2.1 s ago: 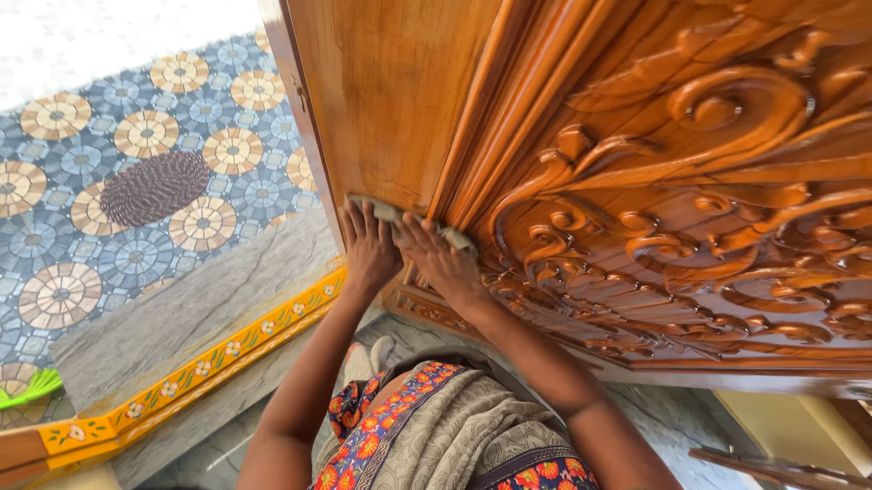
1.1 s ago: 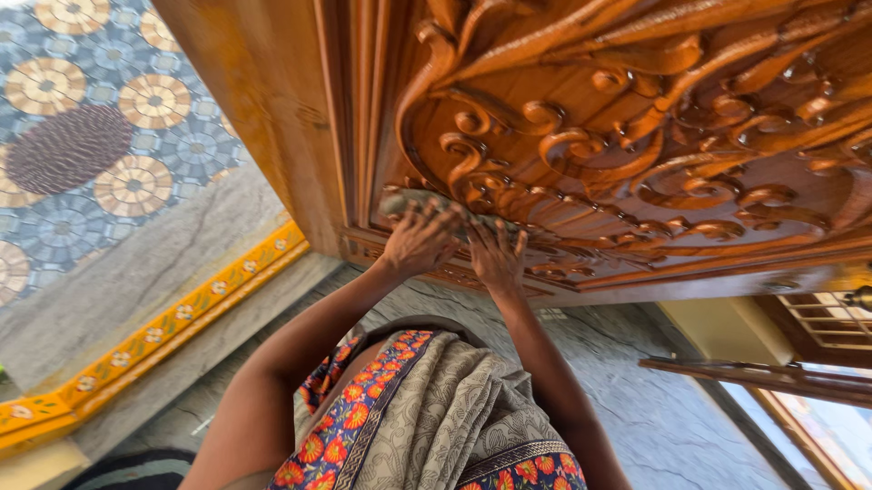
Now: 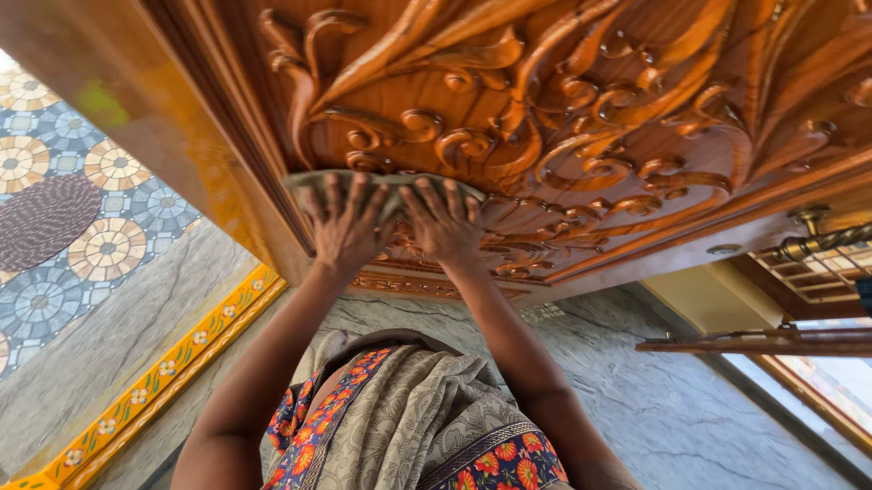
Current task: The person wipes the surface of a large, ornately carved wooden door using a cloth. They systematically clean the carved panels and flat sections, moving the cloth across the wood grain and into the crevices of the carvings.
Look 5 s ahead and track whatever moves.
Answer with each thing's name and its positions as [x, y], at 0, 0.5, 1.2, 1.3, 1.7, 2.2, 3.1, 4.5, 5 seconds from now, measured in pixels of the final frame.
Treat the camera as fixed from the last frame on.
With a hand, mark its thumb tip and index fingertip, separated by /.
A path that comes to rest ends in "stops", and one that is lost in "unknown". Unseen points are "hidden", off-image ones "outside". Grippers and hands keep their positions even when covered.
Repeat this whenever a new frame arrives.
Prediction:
grey-green cloth: [386, 191] [597, 214] [354, 199] [372, 200] [547, 217] [492, 219] [558, 219] [578, 216] [447, 192]
left hand: [395, 221]/[387, 187] [571, 244]/[616, 217] [349, 229]/[341, 192] [369, 234]/[363, 197] [526, 258]/[554, 224] [448, 258]/[477, 223] [553, 244]/[592, 221] [550, 253]/[586, 213] [410, 218]/[440, 187]
right hand: [411, 210]/[408, 190] [614, 230]/[638, 211] [349, 229]/[368, 197] [371, 226]/[391, 199] [552, 235]/[592, 214] [484, 231]/[529, 213] [582, 221]/[623, 216] [588, 219]/[642, 208] [443, 208]/[478, 186]

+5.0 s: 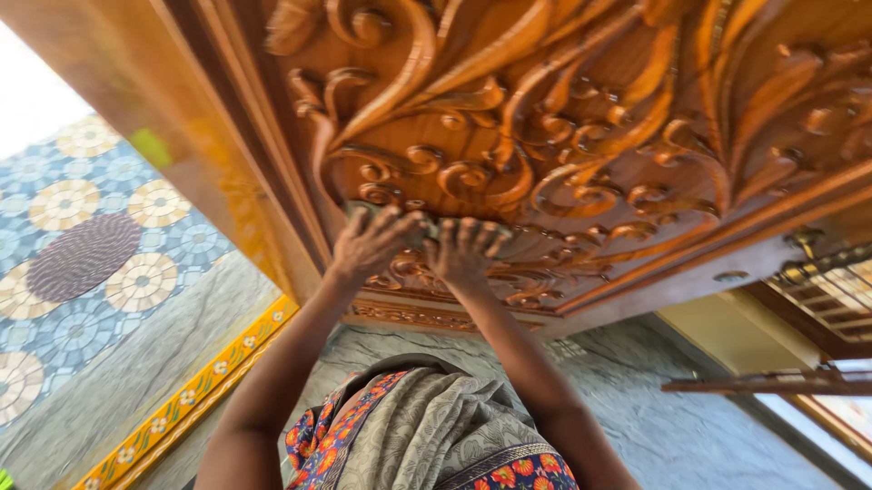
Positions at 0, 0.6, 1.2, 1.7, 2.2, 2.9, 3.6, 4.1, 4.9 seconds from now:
grey-green cloth: [428, 227] [199, 97] [248, 188] [153, 18] [296, 230] [334, 123] [693, 190] [604, 266] [648, 264]
left hand: [396, 251]/[421, 222] [157, 129]/[154, 73] [256, 214]/[230, 175] [160, 37]/outside [306, 249]/[281, 225] [380, 159]/[342, 109] [691, 236]/[728, 188] [559, 296]/[611, 286] [633, 280]/[671, 263]
right hand: [425, 243]/[452, 222] [207, 139]/[198, 82] [254, 207]/[221, 173] [164, 42]/outside [300, 246]/[271, 224] [364, 132]/[353, 100] [772, 177]/[780, 176] [623, 274]/[635, 267] [683, 267]/[720, 265]

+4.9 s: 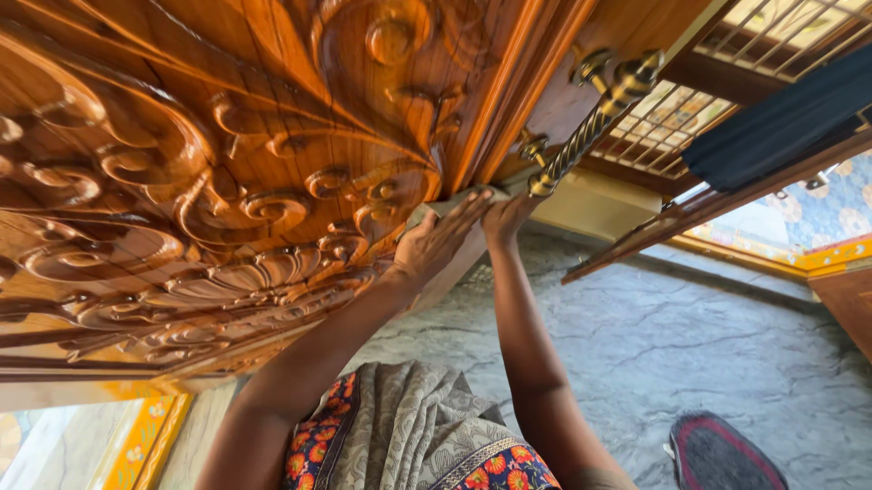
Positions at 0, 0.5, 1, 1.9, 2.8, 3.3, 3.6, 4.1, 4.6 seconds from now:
grey-green cloth: [470, 203] [439, 250] [392, 254] [294, 238] [309, 183] outside outside outside [166, 318]
left hand: [455, 230]/[479, 200] [405, 270]/[442, 258] [363, 280]/[371, 257] [327, 265]/[273, 232] [269, 255]/[276, 233] outside outside outside [183, 332]/[156, 313]
right hand: [511, 187]/[542, 171] [453, 249]/[482, 230] [393, 263]/[438, 239] [307, 242]/[291, 220] [294, 205]/[324, 149] outside outside outside [189, 331]/[162, 315]

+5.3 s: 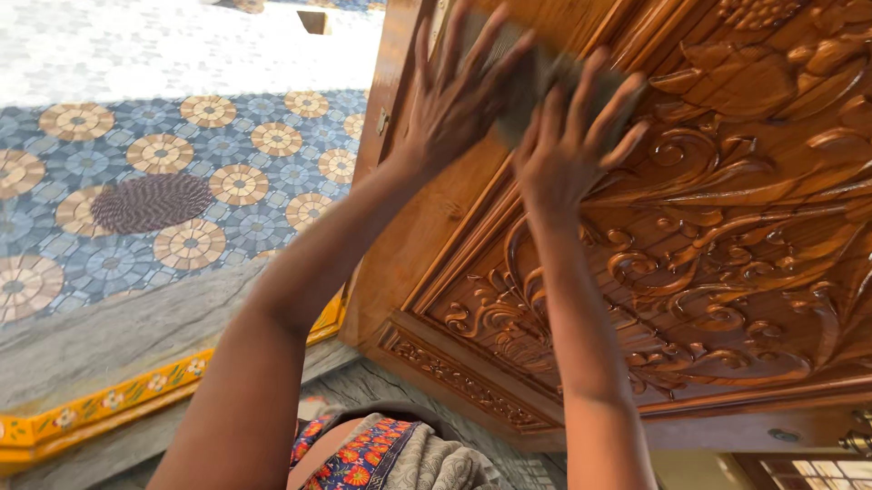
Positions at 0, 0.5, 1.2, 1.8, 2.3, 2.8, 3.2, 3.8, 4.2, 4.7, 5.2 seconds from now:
grey-green cloth: [529, 84] [450, 144] [378, 289] [466, 144] [436, 202] [386, 296] [392, 270] [455, 165] [398, 284] [391, 301] [469, 150]
left hand: [509, 94]/[523, 40] [442, 153]/[449, 106] [370, 299]/[373, 273] [448, 151]/[457, 111] [423, 208]/[430, 175] [371, 302]/[382, 282] [384, 285]/[380, 251] [444, 179]/[447, 139] [392, 293]/[399, 276] [379, 313]/[391, 297] [450, 172]/[445, 127]
right hand: [547, 111]/[555, 89] [446, 169]/[470, 132] [383, 305]/[391, 284] [467, 159]/[493, 133] [431, 219]/[452, 192] [380, 318]/[392, 296] [396, 291]/[407, 268] [456, 191]/[480, 163] [400, 303]/[417, 290] [388, 322]/[405, 305] [478, 181]/[492, 153]

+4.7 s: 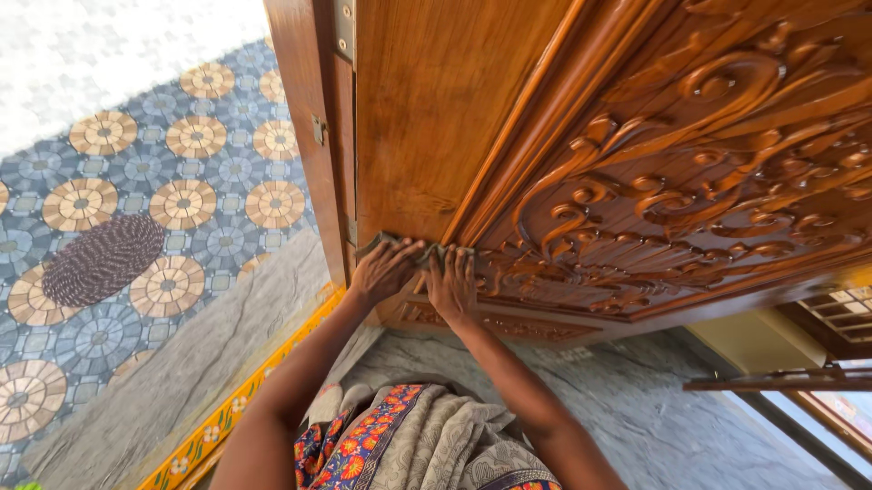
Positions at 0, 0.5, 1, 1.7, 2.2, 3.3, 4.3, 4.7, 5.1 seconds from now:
grey-green cloth: [420, 253] [462, 56] [431, 225] [420, 242] [519, 89] [460, 198] [425, 257] [432, 244] [515, 54]
left hand: [413, 270]/[420, 249] [447, 93]/[424, 35] [425, 239]/[431, 220] [407, 261]/[418, 237] [504, 126]/[523, 68] [429, 211]/[454, 181] [412, 273]/[424, 253] [425, 266]/[431, 241] [489, 106]/[492, 33]
right hand: [425, 274]/[435, 251] [484, 92]/[495, 48] [438, 241]/[450, 226] [431, 265]/[434, 239] [529, 106]/[583, 62] [468, 214]/[505, 187] [428, 274]/[439, 252] [431, 264]/[442, 234] [505, 99]/[533, 43]

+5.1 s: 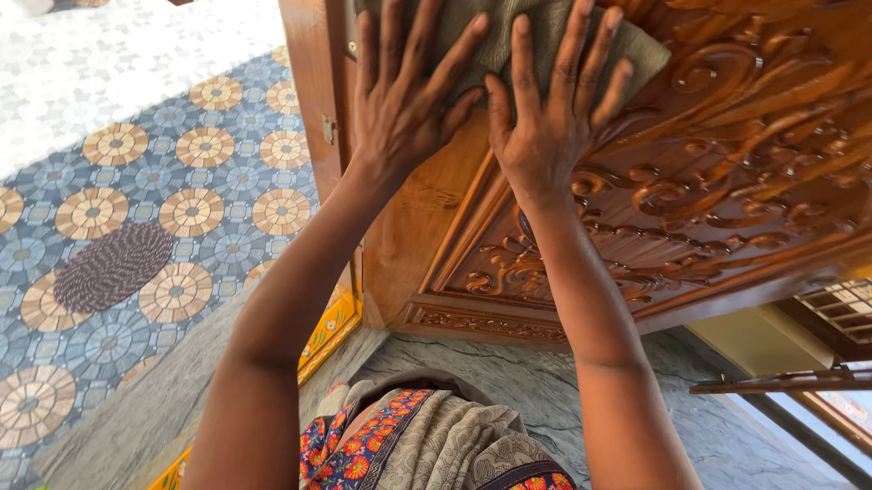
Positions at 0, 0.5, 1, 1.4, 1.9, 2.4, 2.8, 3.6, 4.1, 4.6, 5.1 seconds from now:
grey-green cloth: [504, 41] [432, 237] [424, 264] [476, 76] [436, 200] [416, 280] [457, 185] [397, 205] [401, 242] [459, 59] [417, 220]
left hand: [480, 94]/[480, 20] [419, 255]/[420, 229] [411, 286]/[413, 256] [464, 117]/[449, 56] [430, 222]/[427, 192] [408, 304]/[413, 277] [442, 254]/[450, 202] outside [483, 327]/[481, 289] [431, 78]/[408, 33] [421, 230]/[423, 202]
right hand: [496, 88]/[521, 29] [431, 260]/[437, 230] [429, 289]/[431, 263] [494, 121]/[507, 84] [440, 228]/[451, 204] [420, 303]/[426, 280] [439, 216]/[460, 179] [378, 231]/[380, 196] [401, 261]/[391, 237] [483, 83]/[510, 30] [432, 236]/[448, 215]

